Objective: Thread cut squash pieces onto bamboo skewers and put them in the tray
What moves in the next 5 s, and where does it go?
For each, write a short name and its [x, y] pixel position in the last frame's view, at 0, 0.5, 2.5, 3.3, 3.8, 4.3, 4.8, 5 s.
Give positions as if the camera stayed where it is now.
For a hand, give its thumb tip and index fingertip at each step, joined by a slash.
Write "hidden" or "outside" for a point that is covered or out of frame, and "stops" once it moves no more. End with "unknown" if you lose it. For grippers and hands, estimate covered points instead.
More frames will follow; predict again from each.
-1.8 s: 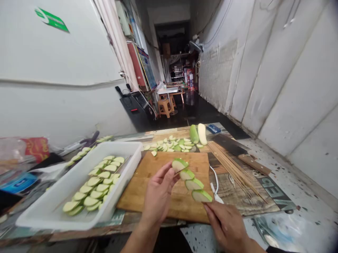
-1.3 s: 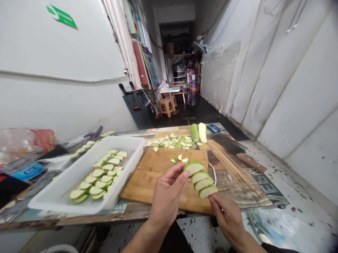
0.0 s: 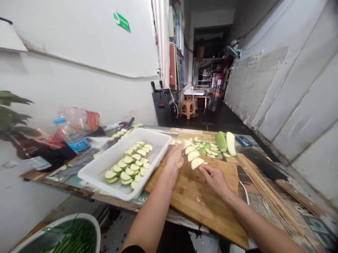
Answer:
bamboo skewer with four squash slices: [193, 154] [192, 160] stops
left hand: [185, 143]/[187, 144] [186, 147]/[188, 147] [183, 147]/[185, 149] [176, 147]/[179, 146] [176, 147]/[179, 146] [177, 147]/[180, 146] [180, 147]/[183, 147] [180, 146]/[183, 146]

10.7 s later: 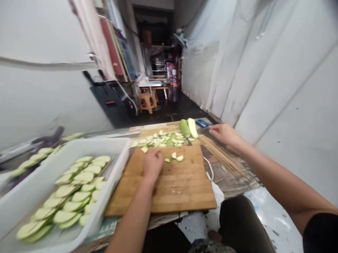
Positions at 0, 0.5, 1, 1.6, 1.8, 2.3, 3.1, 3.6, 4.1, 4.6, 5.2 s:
thin bamboo skewer: [207, 127] hidden hidden [200, 144] [199, 143] [200, 147] [179, 160] [182, 162] stops
half-moon squash slice: hidden hidden hidden hidden hidden [171, 131] [159, 139] stops
left hand: [160, 154]/[163, 151] [156, 152]/[155, 149] [173, 153]/[173, 150] [177, 137]/[177, 136] [178, 138]/[178, 137] [171, 134]/[171, 133] [162, 140]/[160, 138] [158, 140]/[156, 140] stops

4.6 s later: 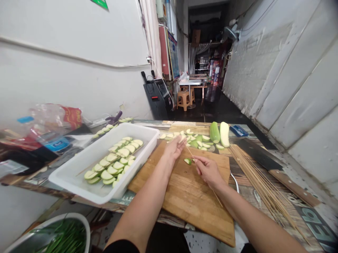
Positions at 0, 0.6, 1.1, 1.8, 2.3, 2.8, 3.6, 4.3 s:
thin bamboo skewer: [201, 171] [201, 171] [201, 171] [202, 171] [202, 172] [203, 171] [204, 177] [204, 177]
half-moon squash slice: [183, 138] [183, 139] [182, 138] [184, 140] [186, 140] [188, 139] [195, 158] [196, 157]
left hand: [181, 136]/[180, 136] [182, 137]/[180, 137] [182, 137]/[180, 136] [183, 138]/[182, 137] [186, 138]/[185, 138] [185, 135]/[186, 137] [187, 138]/[188, 138] [190, 140]/[190, 140]
right hand: [195, 159]/[191, 157] [195, 159]/[191, 157] [194, 159]/[191, 157] [194, 159]/[190, 160] [194, 159]/[190, 162] [196, 158]/[192, 160] [195, 158]/[192, 163] [195, 158]/[195, 165]

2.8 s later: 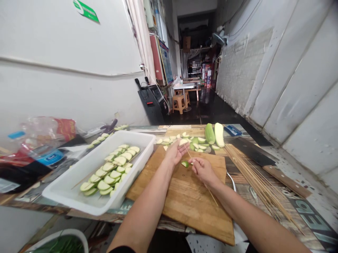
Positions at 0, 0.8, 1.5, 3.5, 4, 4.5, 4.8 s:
thin bamboo skewer: [200, 173] [201, 179] [201, 178] [210, 154] [207, 154] [192, 165] [191, 166]
half-moon squash slice: [183, 142] [191, 160] [192, 159] [211, 147] [207, 147] [187, 160] [187, 161]
left hand: [180, 138]/[182, 140] [183, 142]/[183, 141] [186, 143]/[186, 143] unknown
right hand: [192, 160]/[188, 163] [191, 160]/[189, 165] [192, 160]/[192, 167] [210, 150]/[206, 152] [206, 151]/[201, 152] [190, 164]/[189, 170] [189, 165]/[188, 170]

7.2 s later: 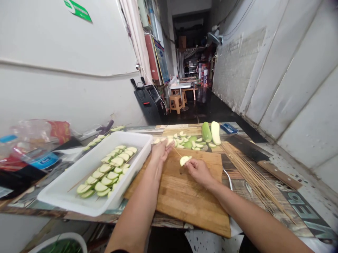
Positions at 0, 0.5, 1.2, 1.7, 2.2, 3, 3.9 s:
thin bamboo skewer: [189, 164] [189, 164] [193, 160] [214, 146] [215, 146] [189, 162] [189, 162]
half-moon squash slice: [185, 160] [185, 159] [189, 154] [215, 142] [215, 142] [185, 158] [186, 158]
half-moon squash slice: [170, 142] [174, 143] [187, 147] [216, 135] [217, 136] [180, 152] [180, 153]
left hand: [168, 139]/[167, 140] [173, 141]/[172, 141] [186, 145]/[185, 145] [197, 141]/[197, 139] unknown
right hand: [187, 164]/[185, 170] [188, 162]/[186, 169] [191, 158]/[188, 163] [215, 146]/[209, 146] [216, 146]/[209, 146] [189, 162]/[188, 166] [189, 162]/[188, 167]

